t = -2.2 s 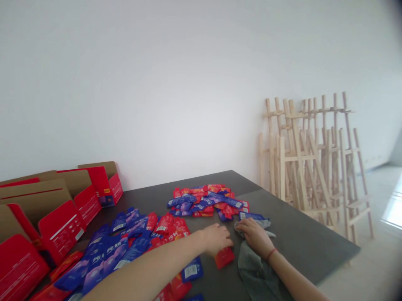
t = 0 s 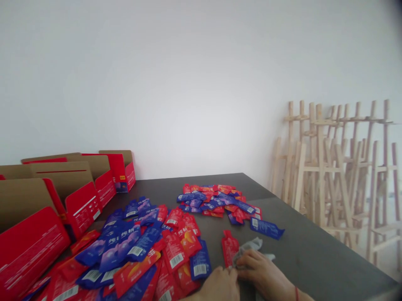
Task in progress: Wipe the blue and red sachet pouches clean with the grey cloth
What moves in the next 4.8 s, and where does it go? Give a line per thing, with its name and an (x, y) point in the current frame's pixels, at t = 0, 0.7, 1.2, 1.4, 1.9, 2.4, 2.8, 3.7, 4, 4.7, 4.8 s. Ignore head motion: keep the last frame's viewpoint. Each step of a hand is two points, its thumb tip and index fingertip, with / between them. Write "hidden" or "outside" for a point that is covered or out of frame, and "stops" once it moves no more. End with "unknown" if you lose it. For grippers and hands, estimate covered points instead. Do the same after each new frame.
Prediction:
grey cloth: (252, 258) (249, 262) (248, 262) (247, 255) (246, 256) (262, 278) (253, 284) (246, 275) (244, 257) (246, 261) (248, 260)
red sachet pouch: (231, 249) (224, 259) (171, 232) stops
blue sachet pouch: hidden hidden hidden hidden (192, 202) (227, 255) (225, 255) (222, 252) (225, 251) stops
left hand: (236, 291)/(233, 288) (213, 257)/(214, 256) (185, 214)/(182, 210) unknown
right hand: (243, 270)/(232, 276) (245, 240)/(231, 234) (245, 241)/(231, 236) (245, 241)/(231, 236) (244, 240)/(231, 235) (256, 250)/(240, 243) (234, 251)/(222, 250) (224, 238)/(218, 239) (227, 275)/(221, 271) (234, 285)/(223, 283) (236, 283)/(226, 282)

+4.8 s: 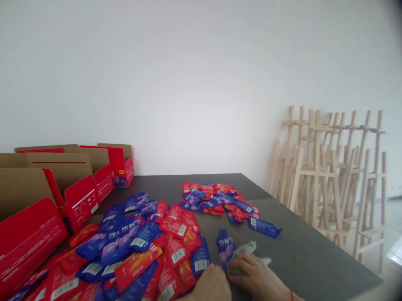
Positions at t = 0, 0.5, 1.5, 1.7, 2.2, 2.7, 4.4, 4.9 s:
grey cloth: (246, 258) (255, 277) (261, 277) (254, 277) (245, 272) (250, 267) (243, 252) (248, 268)
blue sachet pouch: (225, 249) (228, 243) (234, 248) (230, 242) (226, 243) (229, 241) (151, 221) (151, 221)
blue sachet pouch: hidden hidden hidden hidden hidden hidden (197, 196) (231, 227)
left hand: (223, 289)/(223, 286) (230, 273)/(235, 269) (226, 263)/(232, 254) (223, 277)/(231, 262) (225, 286)/(227, 265) (227, 279)/(224, 265) (211, 208)/(211, 200) (223, 231)/(223, 232)
right hand: (235, 279)/(224, 278) (247, 247)/(233, 245) (255, 252)/(240, 245) (245, 259)/(227, 257) (229, 242)/(221, 241) (241, 239)/(227, 233) (241, 236)/(229, 232) (240, 234)/(228, 229)

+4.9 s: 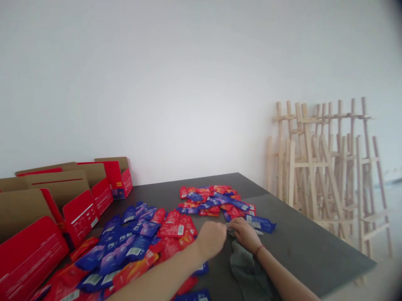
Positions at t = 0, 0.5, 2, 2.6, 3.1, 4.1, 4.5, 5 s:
grey cloth: (247, 268) (248, 275) (251, 270) (254, 257) (257, 270) (264, 279) (251, 272) (258, 272)
blue sachet pouch: (226, 227) (223, 246) (224, 247) (226, 247) (231, 249) (229, 253) (222, 250) (223, 249)
left hand: (219, 232)/(220, 233) (233, 289)/(231, 275) (233, 284)/(233, 280) (235, 285)/(232, 282) (228, 274)/(233, 261) (231, 279)/(232, 274) (235, 283)/(234, 283) (236, 285)/(235, 282)
right hand: (238, 234)/(226, 230) (241, 256)/(227, 257) (235, 264)/(228, 263) (240, 281)/(232, 278) (242, 235)/(232, 234) (245, 251)/(228, 249) (228, 236)/(221, 236) (242, 262)/(228, 264)

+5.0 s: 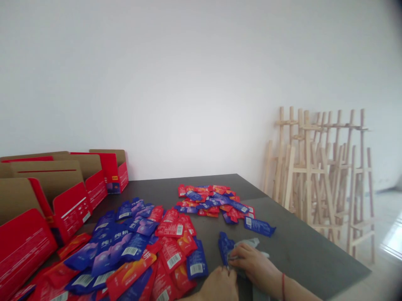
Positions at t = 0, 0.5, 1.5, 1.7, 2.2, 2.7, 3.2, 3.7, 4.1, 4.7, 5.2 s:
grey cloth: (256, 274) (245, 266) (239, 258) (238, 250) (240, 259) (251, 283) (252, 274) (249, 271) (243, 252) (254, 281) (262, 273)
blue sachet pouch: (226, 250) (227, 240) (167, 232) stops
blue sachet pouch: (187, 209) (187, 209) (190, 209) (189, 209) (211, 223) (221, 250) (223, 257) (222, 253) (221, 252) (224, 252) (231, 258)
left hand: (234, 286)/(232, 283) (229, 265)/(232, 260) (178, 217)/(179, 216) (196, 217)/(195, 211) (206, 224)/(208, 226) (230, 293)/(234, 286) (231, 291)/(233, 286) (234, 288)/(233, 286) (235, 291)/(233, 289) (235, 291)/(232, 284) (233, 278)/(241, 255)
right hand: (240, 264)/(226, 265) (236, 237)/(223, 231) (235, 240)/(222, 236) (235, 241)/(222, 236) (235, 238)/(222, 234) (251, 275)/(230, 265) (219, 243)/(212, 242) (220, 254)/(215, 253) (229, 274)/(222, 274) (242, 258)/(230, 254) (259, 252)/(243, 249)

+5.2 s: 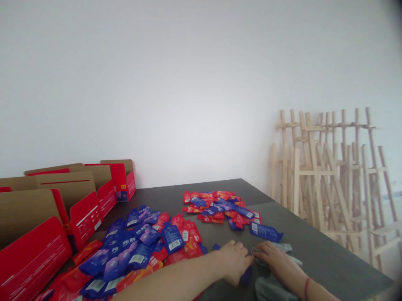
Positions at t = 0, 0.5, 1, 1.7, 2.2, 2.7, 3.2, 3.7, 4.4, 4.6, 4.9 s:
grey cloth: (271, 283) (276, 283) (270, 296) (274, 289) (250, 282) (256, 286) (249, 275) (262, 269) (263, 272) (263, 275) (263, 270)
blue sachet pouch: (239, 266) (252, 253) (229, 239) (221, 240) (218, 242) (220, 242) (219, 244) (218, 234) (164, 246) (143, 251) (143, 251)
left hand: (241, 288)/(248, 263) (246, 266)/(251, 253) (218, 241)/(222, 225) (233, 272)/(221, 249) (235, 284)/(230, 269) (234, 292)/(234, 267) (233, 291)/(233, 275) (228, 265)/(231, 245) (155, 249)/(162, 251) (197, 244)/(200, 245) (244, 236)/(241, 228)
right hand: (268, 260)/(251, 257) (266, 261)/(253, 259) (255, 255)/(243, 254) (267, 252)/(251, 243) (222, 239)/(213, 240) (226, 257)/(219, 256) (220, 236)/(213, 237) (250, 255)/(235, 249) stops

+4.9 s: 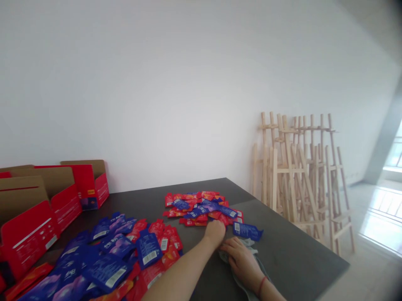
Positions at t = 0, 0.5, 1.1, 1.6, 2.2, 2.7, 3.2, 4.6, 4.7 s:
grey cloth: (245, 271) (246, 278) (245, 289) (241, 279) (249, 286) (247, 280) (256, 293) (240, 293) (240, 295)
red sachet pouch: (222, 220) (218, 233) (217, 256) (218, 259) (223, 254) (226, 268) (230, 280) (214, 262) (215, 265)
blue sachet pouch: (214, 228) (208, 233) (203, 255) (206, 264) stops
left hand: (227, 237)/(225, 229) (219, 251)/(220, 255) (215, 278)/(216, 279) (220, 283)/(220, 285) (228, 283)/(227, 286) (221, 255)/(221, 255) (218, 276)/(220, 273) (219, 272)/(217, 268) (219, 272)/(216, 268)
right hand: (232, 258)/(217, 252) (235, 252)/(223, 247) (218, 244)/(214, 244) (221, 243)/(212, 243) (235, 248)/(223, 244) (236, 246)/(223, 239) (234, 248)/(220, 244) (228, 278)/(212, 276) (231, 265)/(218, 263)

